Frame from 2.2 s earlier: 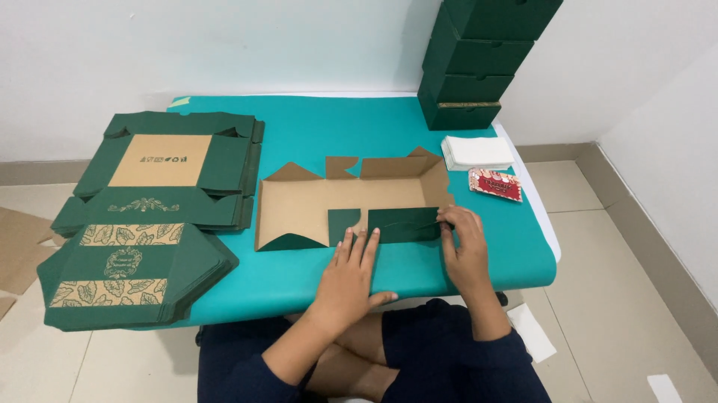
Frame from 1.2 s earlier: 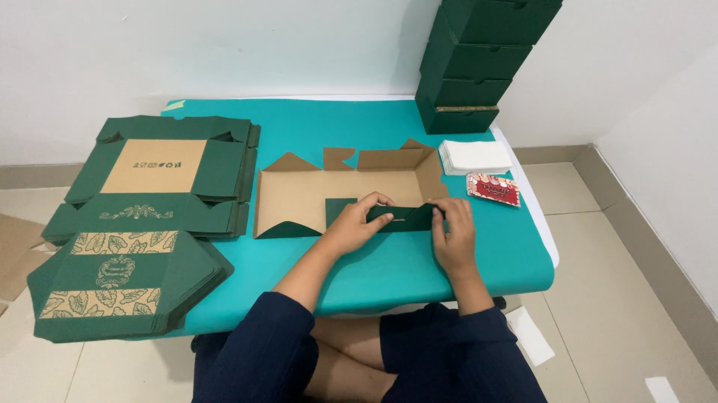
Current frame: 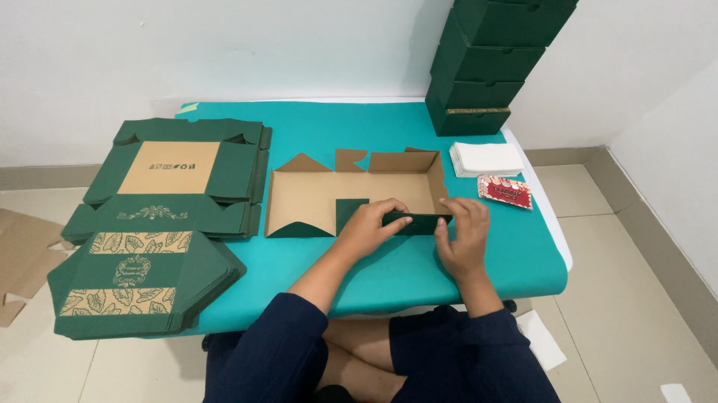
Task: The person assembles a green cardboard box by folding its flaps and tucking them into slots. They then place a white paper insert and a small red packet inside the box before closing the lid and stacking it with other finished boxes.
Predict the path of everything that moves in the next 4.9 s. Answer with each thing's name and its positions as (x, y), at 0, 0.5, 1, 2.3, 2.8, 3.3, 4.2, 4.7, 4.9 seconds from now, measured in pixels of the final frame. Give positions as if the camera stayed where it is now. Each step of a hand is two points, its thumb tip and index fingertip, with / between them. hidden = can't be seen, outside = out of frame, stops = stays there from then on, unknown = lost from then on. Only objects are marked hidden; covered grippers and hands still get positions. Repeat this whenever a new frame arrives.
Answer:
green cardboard box: (359, 197) (355, 199) (356, 203) (396, 182) (400, 184) (388, 180) (374, 149) (380, 152) (382, 153)
left hand: (408, 221)/(409, 215) (359, 231)/(340, 202) (359, 231)/(354, 224) (408, 223)/(410, 220) (402, 227)/(398, 224) (354, 201)/(351, 189) (354, 201)/(358, 192) (360, 199)/(354, 193) (363, 200)/(357, 194)
right hand: (441, 216)/(440, 202) (430, 217)/(429, 219) (431, 216)/(429, 220) (431, 221)/(428, 220) (449, 217)/(431, 201) (435, 224)/(423, 206) (387, 200)/(381, 186) (397, 188)/(391, 183) (397, 188)/(390, 182)

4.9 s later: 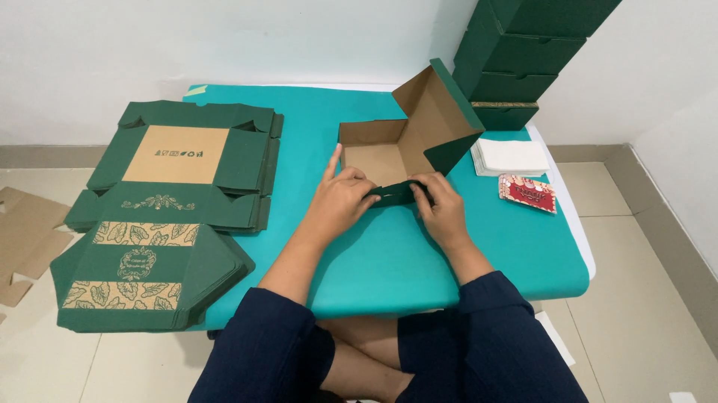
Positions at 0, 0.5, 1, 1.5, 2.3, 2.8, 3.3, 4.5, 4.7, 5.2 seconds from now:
green cardboard box: (401, 148) (389, 148) (390, 148) (390, 148) (387, 146) (394, 173) (393, 187) (382, 181) stops
white paper insert: (512, 156) (512, 156) (512, 156) (512, 156) (512, 156) (512, 156) (512, 156) (512, 156) (509, 153) (515, 133)
left hand: (378, 196)/(372, 190) (383, 200)/(377, 192) (378, 197)/(368, 192) (375, 193)/(365, 190) (383, 196)/(378, 196) (318, 150)/(320, 134) (359, 161)/(362, 170) (343, 160)/(332, 185) (343, 160)/(334, 185) (344, 162)/(338, 184)
right hand: (416, 185)/(409, 179) (402, 196)/(395, 186) (402, 195)/(394, 185) (402, 194)/(395, 188) (400, 197)/(394, 190) (438, 185)/(433, 192) (451, 182)/(438, 182) (489, 166)/(494, 162) (481, 165)/(490, 164) (513, 145)/(515, 144)

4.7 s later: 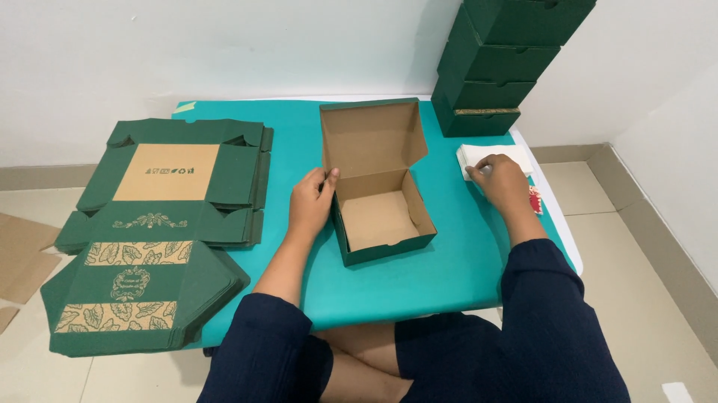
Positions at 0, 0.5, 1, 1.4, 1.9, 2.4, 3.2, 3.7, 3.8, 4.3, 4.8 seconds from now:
white paper insert: (496, 157) (499, 138) (376, 196) (363, 209) (382, 204) stops
small red thank-you packet: (534, 200) (534, 200) (534, 200) (534, 200) (534, 200) (525, 192) (518, 192) (530, 191) (530, 191) (547, 178) (374, 244)
left hand: (336, 170)/(328, 195) (336, 171)/(332, 193) (336, 171)/(336, 184) (339, 171)/(334, 186) (339, 168)/(328, 193) (339, 167)/(324, 196) (340, 185)/(351, 166) (344, 186)/(350, 175) (342, 184)/(350, 177) (337, 183)/(347, 183) (344, 175)/(352, 186)
right hand: (470, 169)/(479, 168) (499, 149)/(501, 148) (354, 218)/(355, 217) (368, 219)/(365, 212) (516, 218)/(516, 195) (531, 206)/(530, 202) (518, 211)/(521, 198) (524, 200)/(521, 194) (524, 200)/(524, 195) (525, 190)/(536, 187) (379, 239)/(384, 243)

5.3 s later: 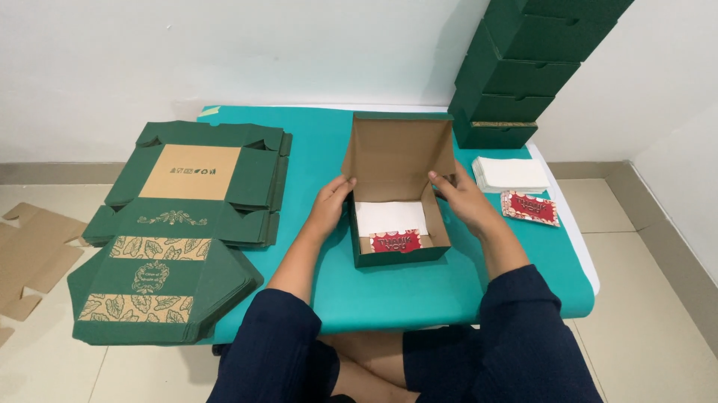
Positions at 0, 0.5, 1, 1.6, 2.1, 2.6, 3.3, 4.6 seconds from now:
left hand: (355, 180)/(363, 181) (344, 171)/(348, 161) (350, 176)/(349, 176) (363, 183)/(348, 172) (365, 186)/(350, 164) stops
right hand: (427, 173)/(439, 153) (437, 168)/(430, 180) (466, 167)/(439, 158) (448, 190)/(436, 156) (443, 191)/(432, 160) (455, 185)/(432, 158) (447, 189)/(438, 158) (449, 191)/(435, 164)

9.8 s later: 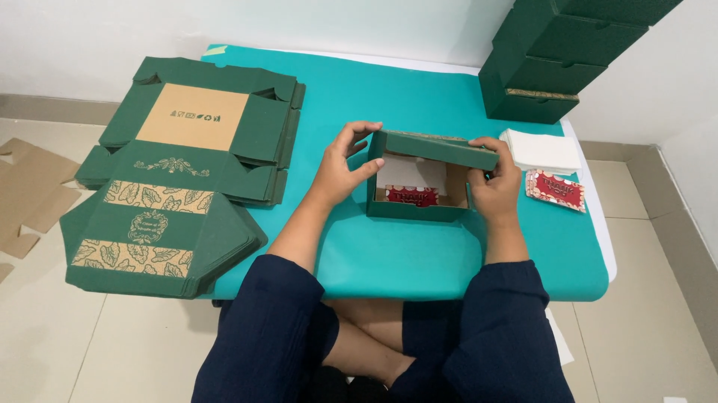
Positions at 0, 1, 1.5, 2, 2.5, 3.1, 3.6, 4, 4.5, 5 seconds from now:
right hand: (477, 166)/(472, 143) (482, 170)/(477, 141) (475, 158)/(473, 143) (467, 156)/(464, 147) stops

